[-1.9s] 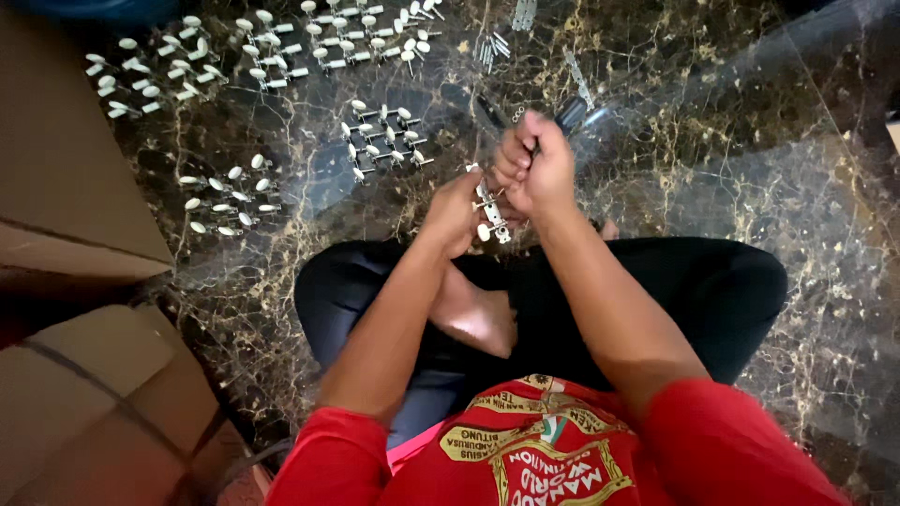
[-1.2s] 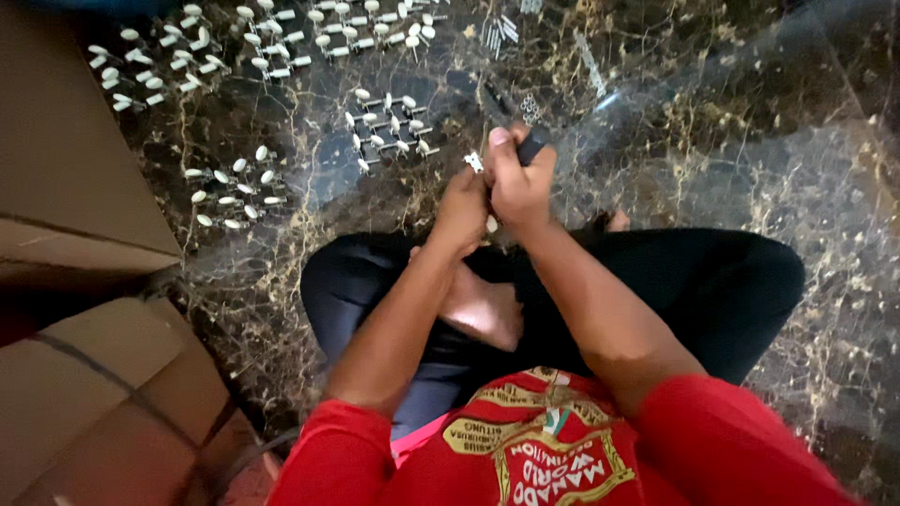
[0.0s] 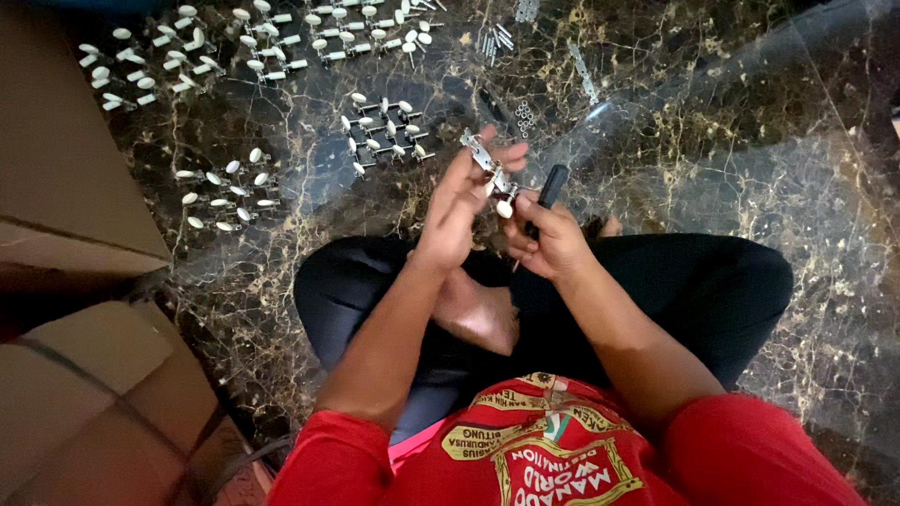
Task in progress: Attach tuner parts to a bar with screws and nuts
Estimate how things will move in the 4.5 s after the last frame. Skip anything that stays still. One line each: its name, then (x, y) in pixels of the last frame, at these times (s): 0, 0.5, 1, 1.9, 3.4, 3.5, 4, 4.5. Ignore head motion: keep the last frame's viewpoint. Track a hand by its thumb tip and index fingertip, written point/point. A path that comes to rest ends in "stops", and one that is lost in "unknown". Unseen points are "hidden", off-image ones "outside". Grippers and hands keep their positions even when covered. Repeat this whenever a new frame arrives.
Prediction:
metal tuner mounting bar: (489, 164) (504, 161) (498, 142) (506, 158) (477, 145) (476, 150) (456, 158) (465, 142)
black-handled driver tool: (541, 207) (552, 209) (555, 201) (589, 125) (561, 104) (552, 102) (500, 89) (627, 107)
tuning peg with white knob: (491, 184) (509, 186) (486, 156) (488, 167) (459, 152) (459, 154) (440, 152) (443, 147)
left hand: (487, 190)/(493, 127) (507, 208)/(480, 137) (536, 192)/(526, 191) (496, 185)/(507, 216) (471, 171)/(485, 188) (471, 171)/(475, 196) (453, 169)/(461, 195) (461, 170)/(468, 188)
right hand: (521, 200)/(514, 209) (539, 199)/(531, 228) (526, 197)/(519, 213) (566, 94)/(556, 141) (530, 76)/(523, 120) (517, 81)/(511, 122) (466, 72)/(459, 115) (645, 75)/(604, 114)

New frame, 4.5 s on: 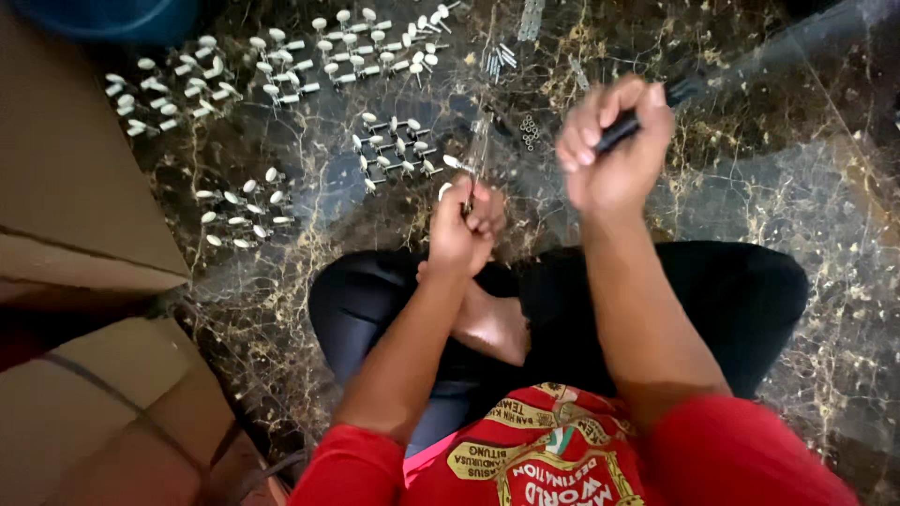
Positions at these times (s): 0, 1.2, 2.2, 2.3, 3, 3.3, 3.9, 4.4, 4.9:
metal tuner mounting bar: (475, 157) (533, 206) (494, 155) (493, 160) (481, 163) (485, 163) (490, 166) (485, 168) (493, 172)
black-handled driver tool: (633, 121) (524, 227) (527, 195) (544, 183) (511, 196) (515, 197) stops
tuning peg with white knob: (454, 163) (519, 240) (477, 178) (478, 180) (467, 182) (471, 185) (482, 185) (476, 191) (485, 195)
left hand: (472, 184)/(480, 202) (532, 231)/(520, 217) (505, 191)/(514, 183) (503, 190)/(515, 187) (479, 191)/(489, 197) (482, 194)/(493, 206) (494, 192)/(500, 204) (489, 196)/(493, 208) (500, 201)/(501, 216)
right hand: (649, 90)/(610, 128) (500, 233)/(507, 210) (524, 205)/(521, 209) (543, 192)/(530, 204) (511, 205)/(494, 217) (512, 208)/(495, 221) (515, 208)/(494, 226) (508, 209)/(492, 224) (521, 216)/(502, 233)

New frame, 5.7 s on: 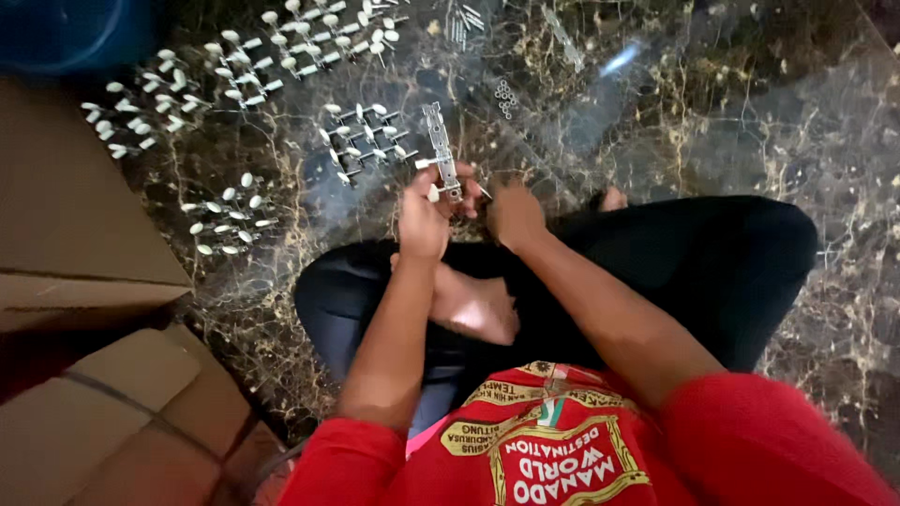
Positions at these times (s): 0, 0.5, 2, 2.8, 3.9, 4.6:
metal tuner mounting bar: (442, 149) (428, 150) (449, 131) (445, 130) (502, 132) (493, 135)
tuning peg with white knob: (426, 163) (418, 161) (436, 147) (429, 141) (425, 95) (424, 108)
left hand: (430, 171)/(467, 170) (433, 172)/(448, 158) (427, 158)/(440, 133) (421, 147)/(445, 144) (436, 86)/(430, 116) (392, 62)/(385, 81)
right hand: (492, 202)/(492, 191) (490, 145)/(498, 141) (470, 51)/(484, 64) (471, 141)/(472, 130) (500, 153)/(504, 156) (491, 154)/(494, 157)

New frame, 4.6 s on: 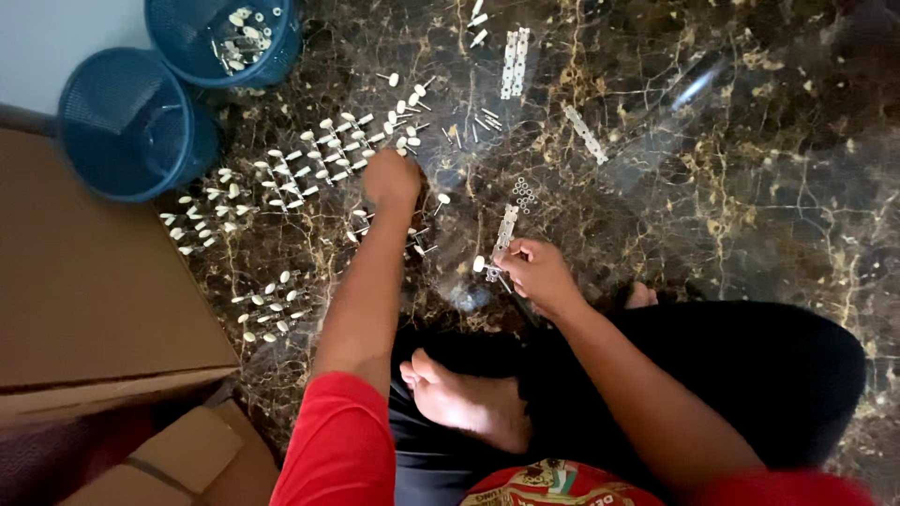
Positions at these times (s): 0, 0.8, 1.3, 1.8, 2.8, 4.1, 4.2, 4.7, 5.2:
metal tuner mounting bar: (502, 240) (495, 287) (500, 328) (489, 318) (486, 337) (482, 378) (486, 396) (491, 325) (432, 282)
tuning peg with white knob: hidden (431, 313) (454, 352) (482, 360) (478, 359) (486, 399) (488, 420) (477, 335) (416, 290)
left hand: (411, 164)/(405, 181) (439, 323)/(438, 324) (462, 359)/(454, 340) (487, 371)/(479, 360) (492, 360)/(475, 356) (447, 414)/(436, 335) (450, 363)/(489, 375) (502, 364)/(484, 329) (437, 300)/(434, 282)
right hand: (500, 260)/(504, 261) (495, 287)/(499, 300) (511, 333)/(511, 333) (504, 339)/(501, 329) (504, 345)/(499, 347) (497, 387)/(503, 392) (495, 392)/(503, 396) (516, 333)/(497, 333) (535, 290)/(523, 278)

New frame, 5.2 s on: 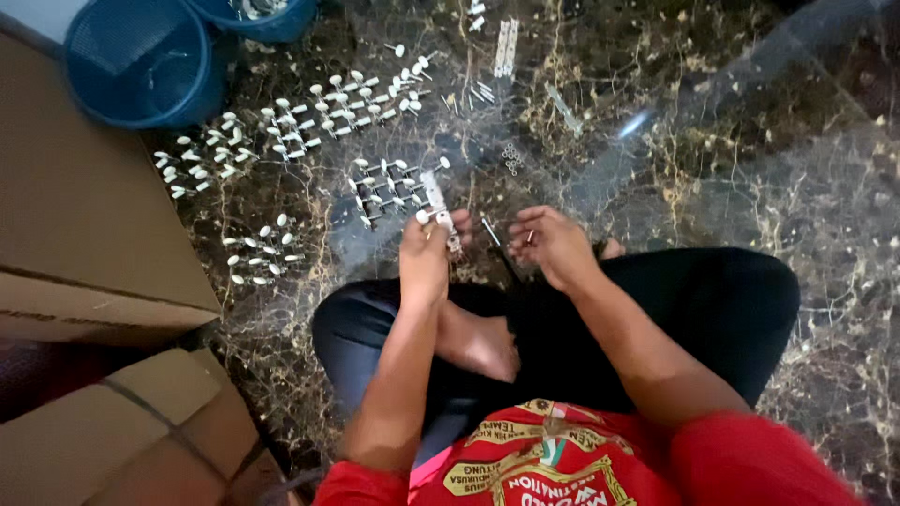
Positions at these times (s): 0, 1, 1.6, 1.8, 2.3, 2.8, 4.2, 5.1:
metal tuner mounting bar: (440, 209) (465, 198) (470, 206) (468, 206) (462, 205) (464, 207) (454, 204) (458, 203)
tuning peg with white knob: (425, 216) (452, 211) (455, 213) (453, 214) (448, 215) (450, 216) (441, 212) (444, 211)
left hand: (445, 225)/(441, 212) (462, 215)/(465, 205) (464, 217)/(465, 212) (461, 217)/(463, 215) (450, 223)/(457, 224) (464, 224)/(462, 220) (450, 220)/(447, 217) (451, 218)/(450, 216)
right hand: (529, 224)/(518, 217) (483, 196)/(487, 197) (477, 203)/(481, 205) (478, 204)/(483, 207) (470, 207)/(472, 210) (494, 200)/(493, 197) (512, 197)/(515, 191) (522, 185)/(518, 187)

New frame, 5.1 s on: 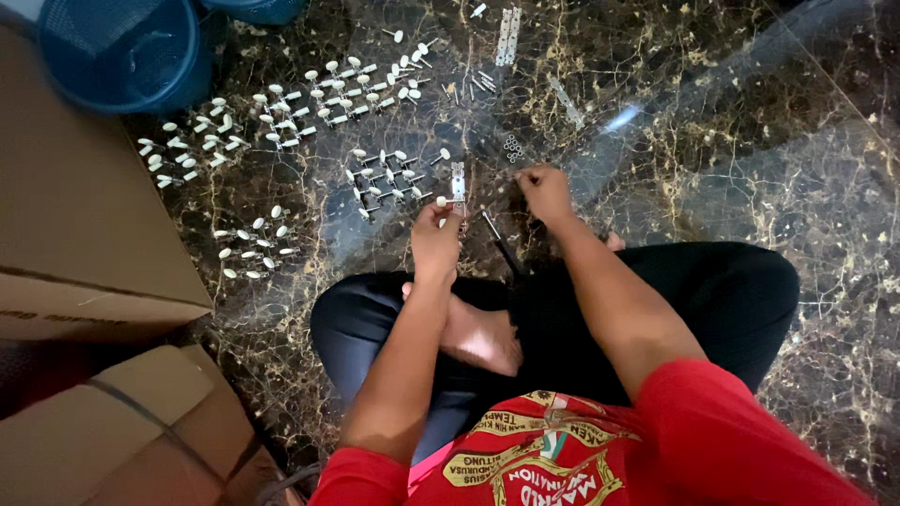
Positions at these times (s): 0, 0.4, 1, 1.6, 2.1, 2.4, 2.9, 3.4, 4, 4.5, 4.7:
right hand: (522, 176)/(517, 177) (498, 183)/(495, 180) (473, 200)/(471, 200) (470, 200)/(468, 198) (472, 205)/(471, 205) (474, 208)/(474, 208) (477, 202)/(476, 207) (476, 206)/(480, 206) (517, 183)/(516, 185) (512, 173)/(513, 168) (509, 189)/(514, 181)

